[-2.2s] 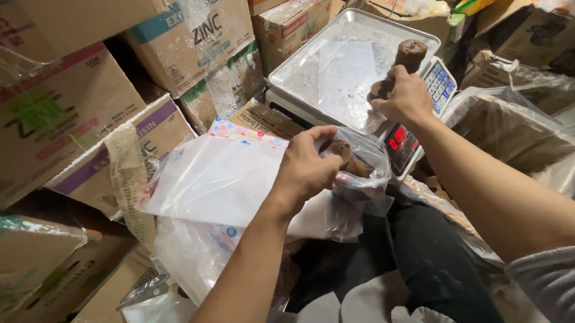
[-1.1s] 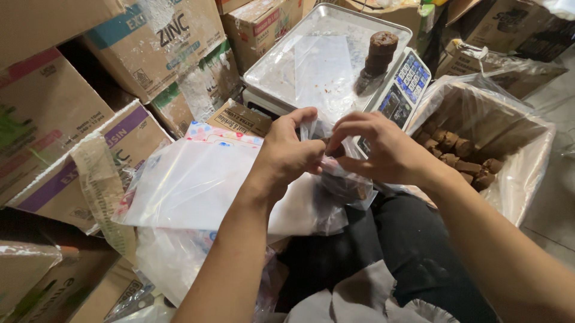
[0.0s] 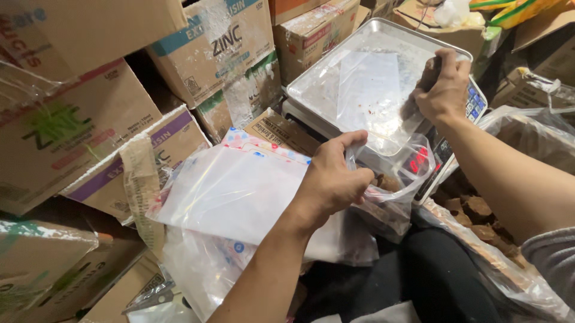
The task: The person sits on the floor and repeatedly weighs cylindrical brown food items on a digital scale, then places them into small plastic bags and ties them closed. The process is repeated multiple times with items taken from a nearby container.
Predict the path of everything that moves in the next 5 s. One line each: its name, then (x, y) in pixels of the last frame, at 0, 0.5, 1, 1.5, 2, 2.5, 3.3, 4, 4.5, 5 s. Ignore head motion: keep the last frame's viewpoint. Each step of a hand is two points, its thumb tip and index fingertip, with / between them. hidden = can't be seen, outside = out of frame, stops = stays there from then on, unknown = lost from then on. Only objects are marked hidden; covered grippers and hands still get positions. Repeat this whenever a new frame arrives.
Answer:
clear plastic bag: (394, 187) (395, 197) (394, 204) (411, 208) (459, 219) (433, 231) (456, 256) (453, 265) (465, 243) outside
tall brown cylindrical block: (431, 76) (438, 88) (389, 183) hidden hidden hidden hidden hidden hidden hidden
left hand: (365, 173)/(366, 137) (371, 171)/(366, 135) (373, 187)/(370, 144) (393, 185)/(386, 141) (441, 154)/(458, 121) (493, 175)/(521, 148) (470, 208)/(474, 218) (483, 246)/(479, 234) (523, 241)/(524, 231) outside
right hand: (419, 91)/(439, 54) (419, 100)/(436, 64) (405, 184)/(391, 144) (451, 174)/(447, 154) outside (420, 189)/(419, 179) (507, 184)/(566, 111) (515, 258)/(529, 247) outside/(569, 267) outside

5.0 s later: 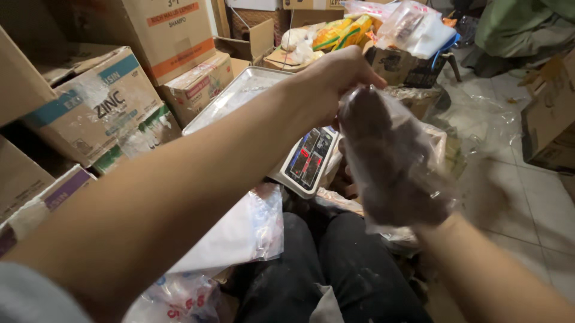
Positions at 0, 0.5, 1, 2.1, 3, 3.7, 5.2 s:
clear plastic bag: (391, 157) (376, 156) (320, 176) (380, 224) (369, 199) (376, 194) (396, 192)
left hand: (375, 82)/(382, 89) (330, 102)/(329, 108) (328, 130)/(327, 129) (383, 179)/(388, 167) (359, 168)/(348, 150) (374, 177)/(369, 174) (395, 186)/(398, 157)
right hand: (395, 121)/(355, 116) (333, 133)/(330, 123) (330, 143)/(326, 143) (390, 173)/(390, 167) (373, 176)/(370, 173) (384, 179)/(379, 161) (401, 171)/(399, 182)

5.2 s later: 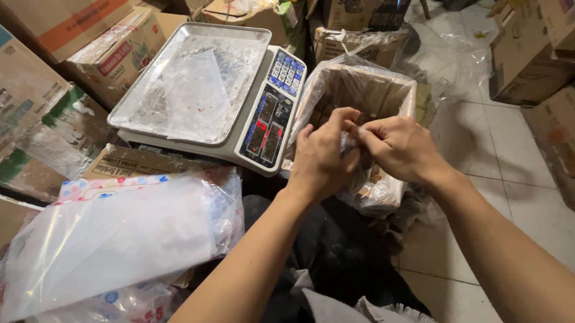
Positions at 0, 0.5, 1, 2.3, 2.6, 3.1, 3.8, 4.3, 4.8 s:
clear plastic bag: (354, 166) (353, 173) (357, 179) (471, 234) (433, 184) (430, 184) (430, 184) hidden hidden
left hand: (355, 152)/(357, 117) (338, 155)/(350, 138) (345, 154)/(354, 141) (459, 246)/(468, 225) (449, 236)/(458, 211) (442, 235)/(447, 213) (421, 226)/(430, 211) (402, 223)/(408, 212) (329, 208)/(330, 191)
right hand: (361, 133)/(361, 144) (348, 140)/(345, 146) (353, 138)/(355, 159) (469, 216)/(462, 231) (436, 182)/(428, 185) (409, 219)/(406, 223) (429, 214)/(422, 212) (437, 173)/(429, 171) (340, 151)/(334, 148)

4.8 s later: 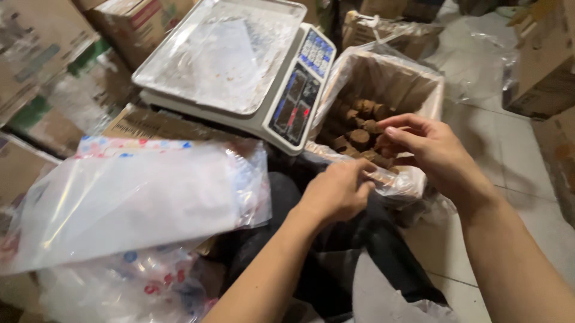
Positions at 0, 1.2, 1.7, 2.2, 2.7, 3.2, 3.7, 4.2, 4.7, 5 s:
clear plastic bag: hidden hidden (236, 162) (237, 161) (260, 172) (225, 178) (278, 165) (316, 179) (334, 171) (330, 151)
flat pack of plastic bags: (135, 202) (151, 205) (158, 201) (159, 201) (139, 201) stops
left hand: (371, 186)/(371, 170) (200, 203)/(177, 193) (121, 229)/(72, 234) (95, 250)/(16, 287) (123, 216)/(106, 216) (225, 183)/(218, 192) (250, 170)/(257, 173) (269, 154)/(280, 161) (308, 162)/(287, 149) (314, 170)/(331, 160)
right hand: (390, 131)/(381, 128) (236, 168)/(253, 155) (238, 173)/(247, 153) (241, 174)/(248, 156) (211, 192)/(217, 173) (214, 227)/(222, 211) (310, 166)/(297, 171) (352, 159)/(334, 162) (361, 168)/(355, 158) (340, 188)/(341, 145)

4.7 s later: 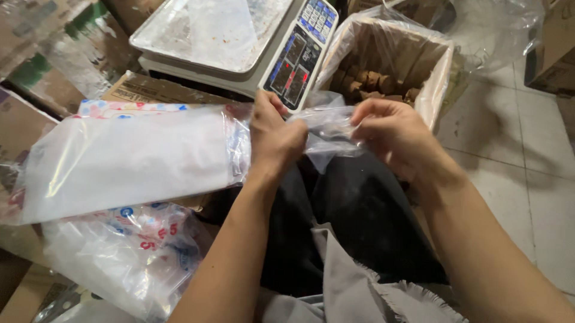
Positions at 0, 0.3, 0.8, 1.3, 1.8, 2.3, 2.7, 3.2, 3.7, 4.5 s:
clear plastic bag: (327, 130) (325, 113) (312, 120) (307, 115) (308, 116) (308, 117) (305, 114) (307, 120) stops
brown cylindrical block: hidden hidden hidden hidden hidden hidden (347, 104) (236, 23) (220, 43) (223, 41)
left hand: (301, 120)/(280, 108) (307, 130)/(325, 121) (286, 117)/(296, 105) (286, 111)/(296, 101) (287, 112)/(297, 102) (287, 115)/(295, 104) (281, 113)/(291, 102) (282, 119)/(289, 108) (283, 121)/(288, 109) (281, 119)/(289, 116)
right hand: (354, 126)/(349, 117) (335, 151)/(337, 107) (365, 116)/(368, 110) (366, 127)/(369, 126) (354, 115)/(355, 119) (348, 130)/(357, 130) (340, 96)/(359, 87) (233, 14)/(253, 2) (221, 27)/(232, 30) (351, 51)/(354, 54)

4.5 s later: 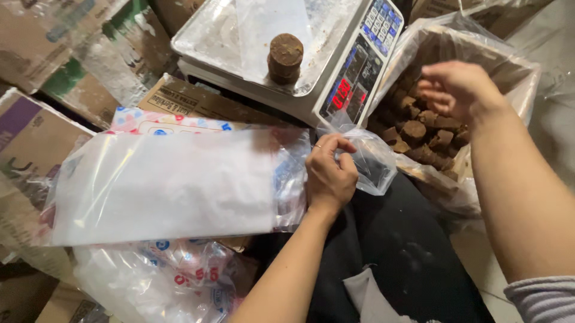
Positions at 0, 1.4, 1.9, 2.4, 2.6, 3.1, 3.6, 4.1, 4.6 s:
brown cylindrical block: hidden hidden hidden hidden hidden hidden hidden (390, 121) (350, 15)
right hand: (423, 71)/(424, 74) (395, 125)/(402, 134) (395, 132)/(402, 136) (386, 133)/(392, 134) (389, 127)/(394, 127) (384, 123)/(384, 124) (375, 122)/(375, 123) (390, 110)/(394, 112) (354, 3)/(370, 8)

